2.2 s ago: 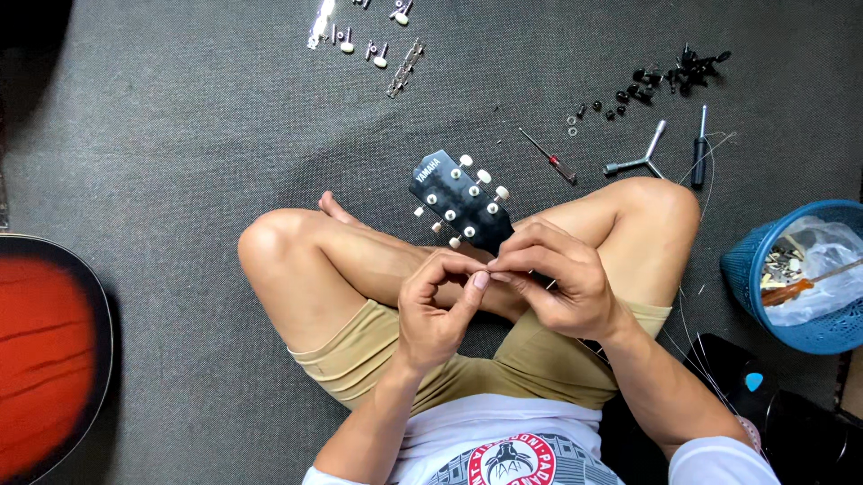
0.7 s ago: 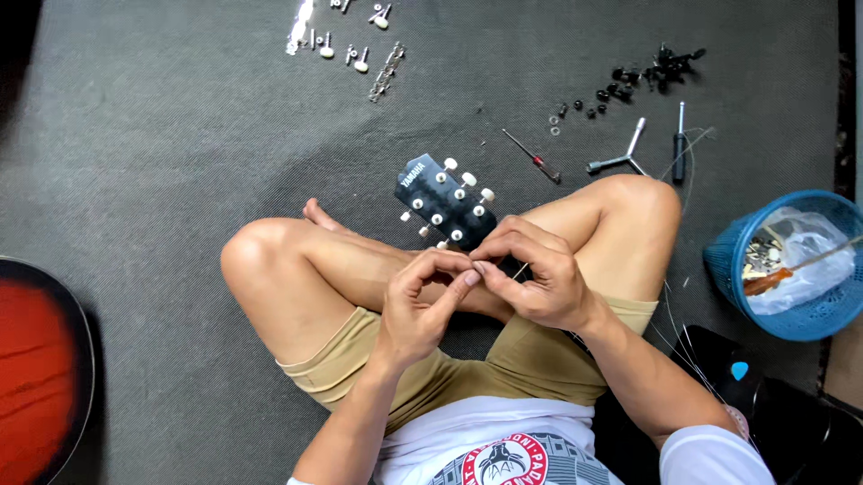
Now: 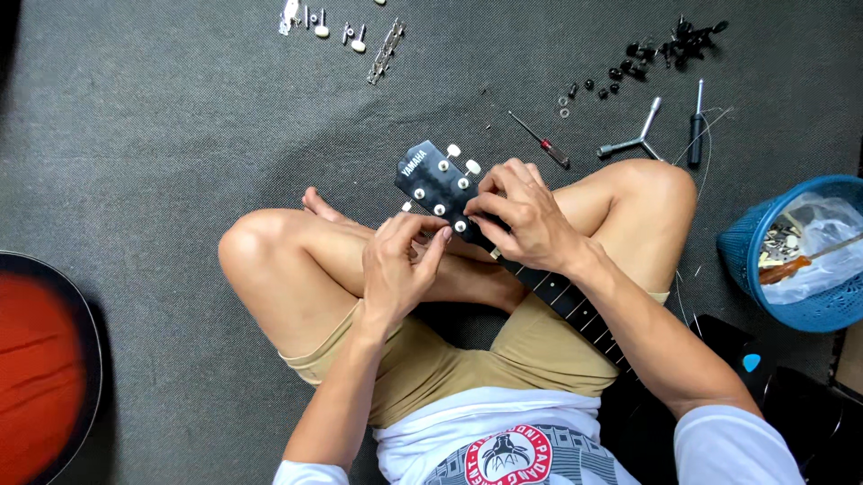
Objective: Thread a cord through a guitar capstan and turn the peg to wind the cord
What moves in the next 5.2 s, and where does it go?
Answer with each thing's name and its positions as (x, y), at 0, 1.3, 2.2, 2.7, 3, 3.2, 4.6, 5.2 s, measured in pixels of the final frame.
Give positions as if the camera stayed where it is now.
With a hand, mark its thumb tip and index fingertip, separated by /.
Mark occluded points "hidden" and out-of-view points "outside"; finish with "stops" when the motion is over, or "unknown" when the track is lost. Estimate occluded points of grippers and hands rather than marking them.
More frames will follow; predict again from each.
left hand: (446, 230)/(446, 228) (445, 241)/(444, 236) (459, 238)/(458, 218) (458, 236)/(456, 222) (459, 238)/(457, 228) (459, 238)/(457, 228) (458, 221)/(458, 215) (452, 220)/(457, 219)

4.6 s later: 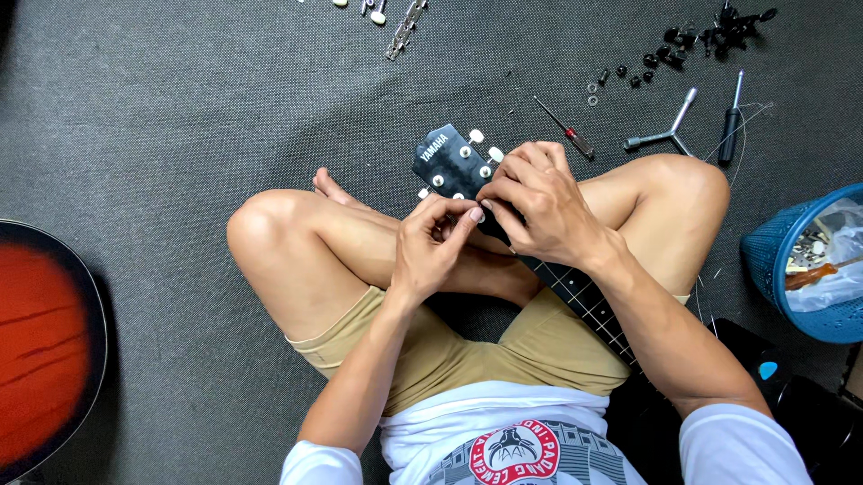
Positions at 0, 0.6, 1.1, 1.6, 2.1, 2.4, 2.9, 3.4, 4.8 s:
left hand: (477, 212)/(478, 205) (470, 209)/(474, 209) (472, 211)/(475, 208) (472, 207)/(476, 206) (468, 201)/(476, 212) (468, 201)/(477, 212) (466, 202)/(476, 212) (467, 201)/(475, 215) (480, 227)/(476, 228)
right hand: (485, 196)/(486, 198) (487, 197)/(490, 201) (490, 213)/(496, 211) (484, 206)/(492, 207) (492, 206)/(493, 209) stops

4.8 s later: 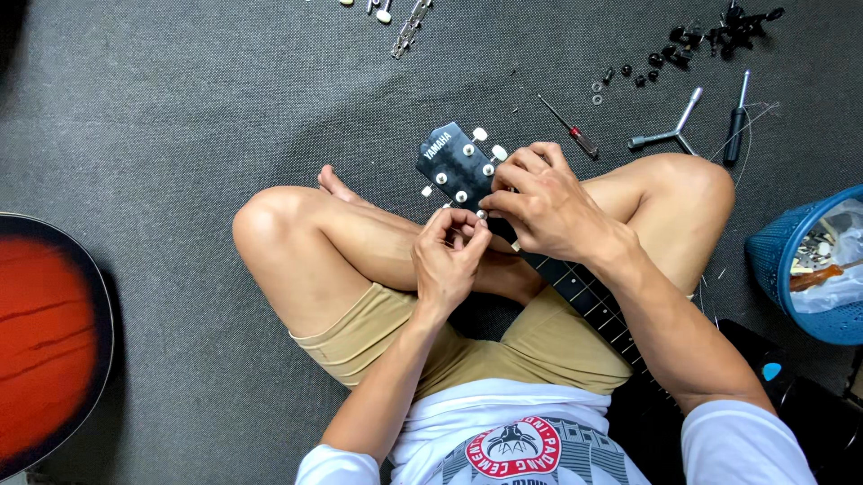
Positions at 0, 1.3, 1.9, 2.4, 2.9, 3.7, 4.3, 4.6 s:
right hand: (490, 206)/(499, 210) (502, 194)/(494, 205) (481, 198)/(492, 207) (480, 206)/(488, 210) (481, 203)/(492, 197) (511, 213)/(508, 193) (499, 203)/(495, 209) (501, 219)/(495, 213)

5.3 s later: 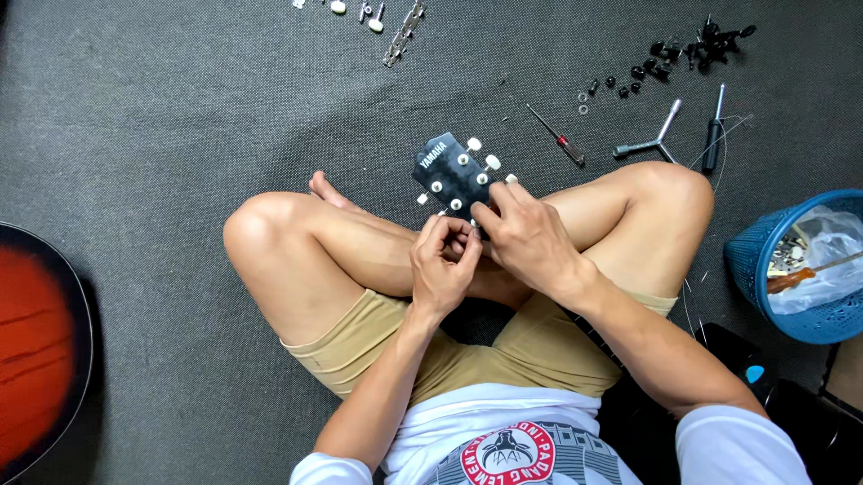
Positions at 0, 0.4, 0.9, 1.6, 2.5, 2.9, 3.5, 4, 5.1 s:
right hand: (495, 217)/(477, 214) (495, 223)/(485, 218) (479, 228)/(487, 223) (494, 222)/(484, 219) (489, 211)/(482, 216) (498, 222)/(498, 220) (491, 218)/(485, 215) (495, 219)/(486, 216) (488, 215)/(486, 221)

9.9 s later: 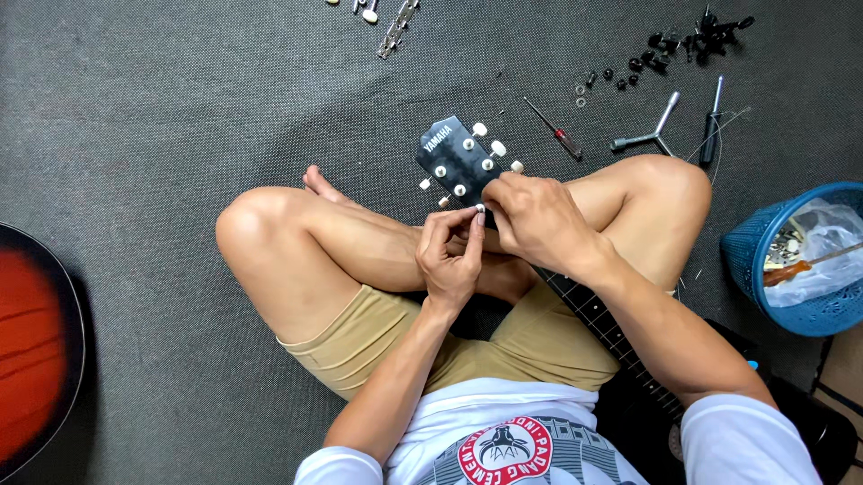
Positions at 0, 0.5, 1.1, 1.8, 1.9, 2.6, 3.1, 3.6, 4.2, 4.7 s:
left hand: (480, 214)/(472, 210) (479, 213)/(471, 203) (485, 215)/(480, 202) (485, 214)/(482, 203) (485, 214)/(484, 205) (479, 222)/(475, 208) (481, 221)/(476, 216) (476, 218)/(474, 220) (477, 222)/(473, 224) (452, 224)/(463, 225)

